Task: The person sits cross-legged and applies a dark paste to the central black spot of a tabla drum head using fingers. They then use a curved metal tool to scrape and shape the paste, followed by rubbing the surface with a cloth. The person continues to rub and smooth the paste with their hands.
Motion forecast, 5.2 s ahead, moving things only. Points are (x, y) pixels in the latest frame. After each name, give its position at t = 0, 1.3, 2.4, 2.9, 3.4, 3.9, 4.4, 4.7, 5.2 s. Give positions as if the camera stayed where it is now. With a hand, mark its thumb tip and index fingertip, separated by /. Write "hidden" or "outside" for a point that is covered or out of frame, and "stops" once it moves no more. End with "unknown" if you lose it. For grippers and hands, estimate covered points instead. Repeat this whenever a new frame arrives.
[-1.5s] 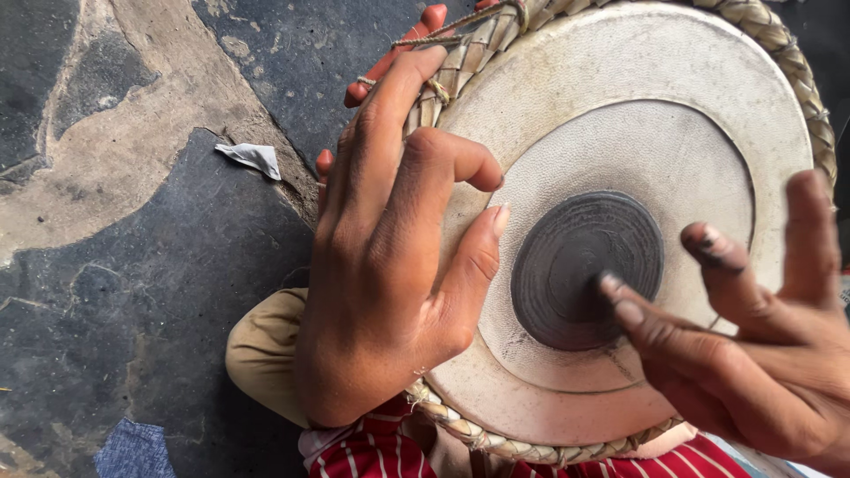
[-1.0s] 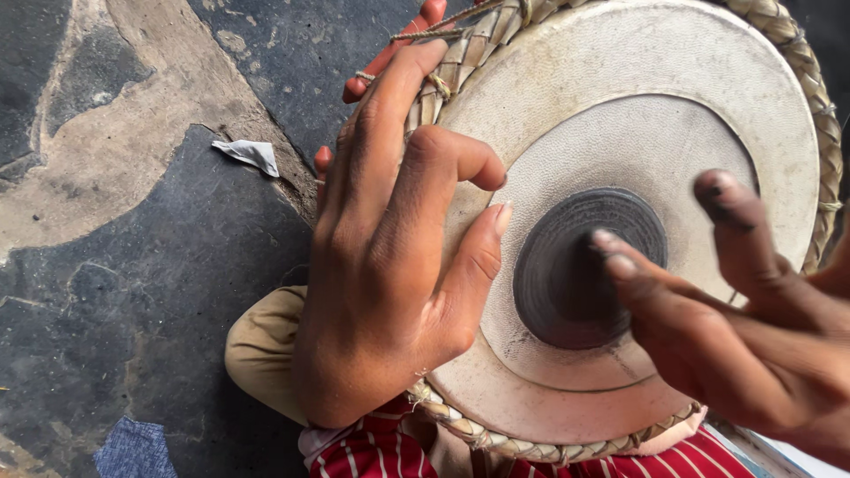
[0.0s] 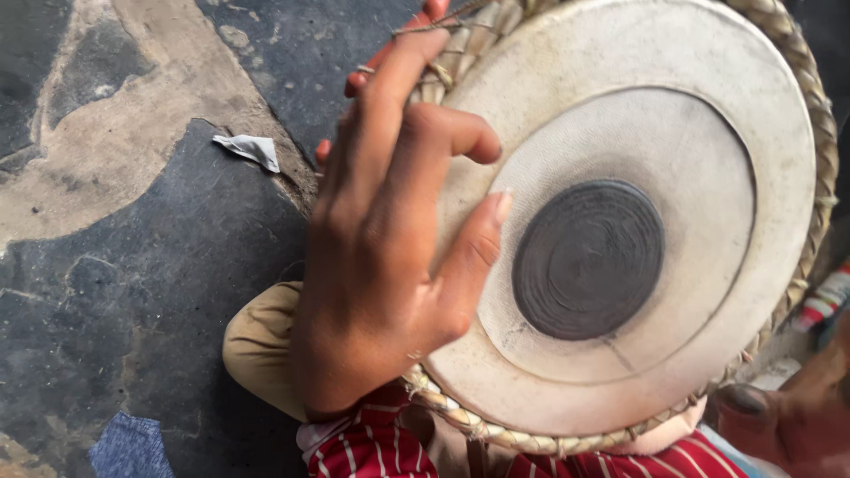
tabla drum: (614, 219) (610, 220) (630, 224) (647, 225) (772, 331) stops
left hand: (497, 200)/(475, 151) (540, 212)/(499, 197) (571, 230)/(525, 199) (579, 203)/(544, 188) outside (769, 411)/(741, 405) (760, 397)/(742, 393) (781, 409)/(749, 401) (766, 406)/(739, 399)
right hand: (710, 361)/(736, 297) (679, 321)/(690, 295) (822, 148)/(845, 143) unknown

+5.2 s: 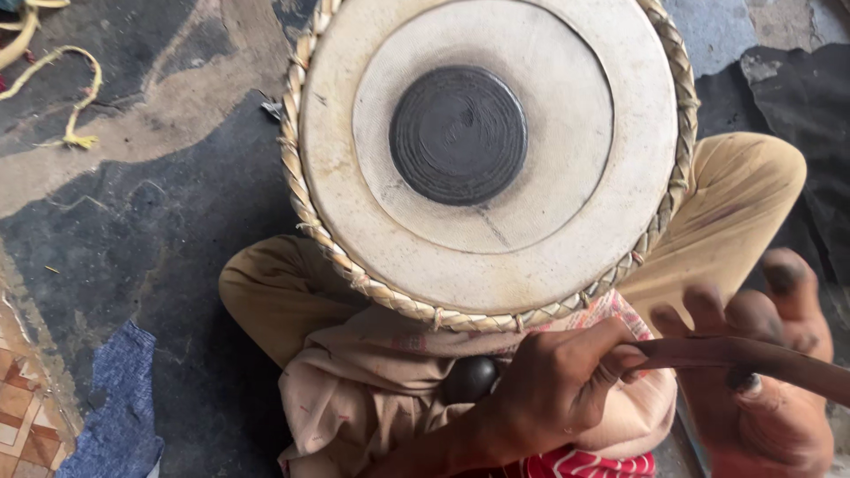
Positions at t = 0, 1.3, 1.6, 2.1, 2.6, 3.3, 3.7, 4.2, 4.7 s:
curved metal scraper blade: (750, 353) (743, 297) (738, 306) (680, 275) (644, 294) (639, 303) (696, 349) (685, 304) (563, 153)
left hand: (643, 352)/(627, 355) (568, 371)/(591, 317) (571, 359)/(587, 313) (564, 352)/(575, 302) (534, 363)/(545, 330) (537, 366)/(549, 323) (540, 393)/(559, 357) (494, 359)/(500, 338) (387, 255)/(391, 207)
right hand: (740, 373)/(757, 276) (648, 358)/(650, 306) (667, 359)/(639, 315) (763, 294)/(788, 274) (794, 242)/(791, 248) (719, 271)/(726, 275) (725, 271)/(755, 263) (750, 268)/(758, 271) (826, 214)/(832, 176)

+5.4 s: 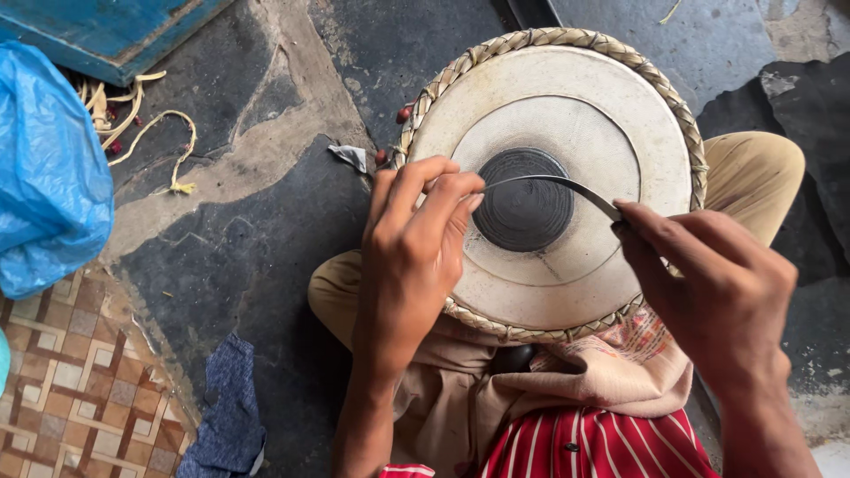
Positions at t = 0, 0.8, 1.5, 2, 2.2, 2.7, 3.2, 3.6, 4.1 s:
curved metal scraper blade: (551, 178) (545, 172) (546, 171) (540, 176) (542, 190) (547, 174) (548, 174) (547, 198) (542, 210)
left hand: (477, 201)/(475, 180) (466, 181)/(476, 155) (464, 182)/(478, 157) (461, 190)/(471, 165) (464, 202)/(473, 174) (468, 185)/(479, 161) (467, 187)/(480, 160) (474, 202)/(480, 180) (465, 223)/(472, 201)
right hand: (626, 234)/(632, 211) (604, 229)/(606, 202) (608, 233)/(611, 207) (602, 234)/(603, 207) (607, 245)/(608, 218) (606, 234)/(607, 206) (608, 235)/(611, 209) (612, 257)/(613, 228) (606, 262)/(606, 233)

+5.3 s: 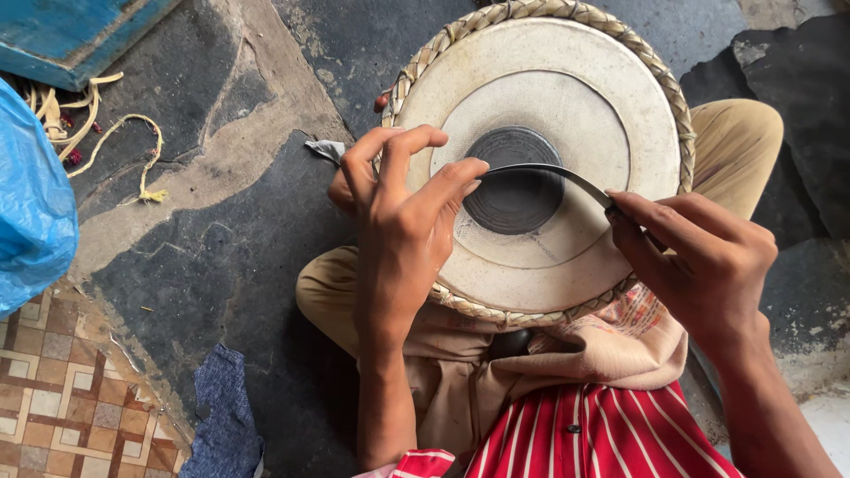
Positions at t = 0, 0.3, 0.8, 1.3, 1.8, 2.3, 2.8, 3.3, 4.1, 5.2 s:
curved metal scraper blade: (551, 167) (552, 184) (548, 185) (544, 192) (545, 186) (543, 183) (551, 169) (601, 178) (710, 128) (470, 248)
left hand: (477, 191)/(480, 170) (477, 204)/(479, 182) (468, 209)/(474, 187) (463, 230)/(471, 208) (468, 232)/(471, 210) (464, 233)/(471, 209) (473, 222)/(480, 195) (501, 237)/(503, 215) (606, 260)/(591, 267) (478, 319)/(464, 322)
right hand: (624, 227)/(624, 198) (621, 232)/(621, 204) (621, 231)/(620, 203) (620, 227)/(617, 200) (623, 217)/(616, 189) (619, 208)/(614, 183) (628, 200)/(628, 174) (680, 178)/(715, 143) (635, 239)/(599, 231) unknown

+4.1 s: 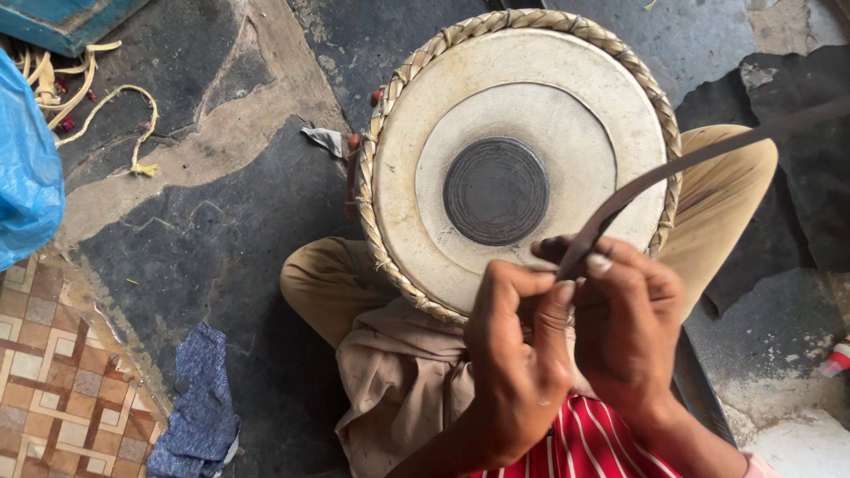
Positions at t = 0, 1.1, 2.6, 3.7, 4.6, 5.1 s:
curved metal scraper blade: (677, 165) (440, 258) (437, 225) (533, 176) (530, 188) (532, 222)
left hand: (563, 286)/(548, 292) (440, 330)/(427, 331) (391, 316)/(376, 315) (461, 171)/(459, 156) (451, 181)/(457, 169) (454, 227)/(451, 211)

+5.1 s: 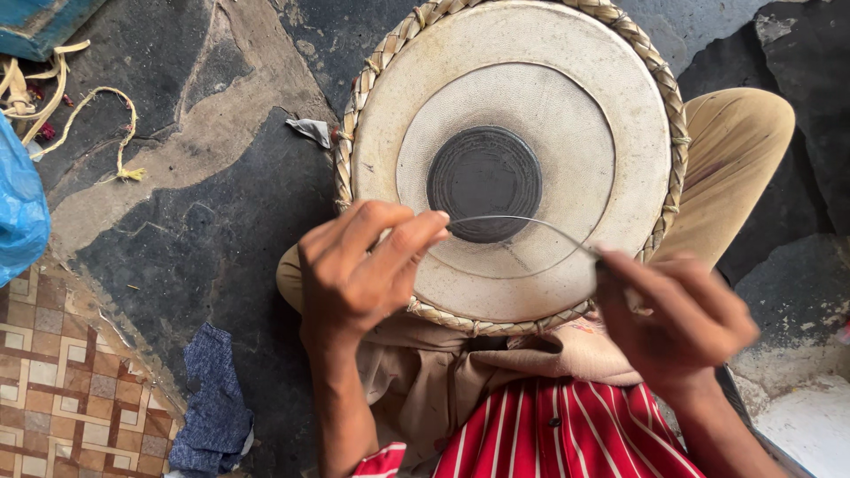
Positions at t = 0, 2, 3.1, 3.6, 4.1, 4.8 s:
tabla drum: (511, 159) (511, 159) (511, 159) (488, 173) (507, 178) (497, 175)
curved metal scraper blade: (526, 219) (764, 329) (752, 302) hidden hidden (627, 252)
left hand: (443, 230)/(438, 215) (604, 355)/(598, 342) (412, 312)/(414, 301) (387, 132)/(366, 70) (403, 129)/(385, 73) (401, 130)/(383, 99)
right hand: (609, 268)/(631, 243) outside/(842, 181) (804, 266)/(790, 264) (714, 260)/(723, 240) (577, 292)/(556, 232) (484, 270)/(485, 182)

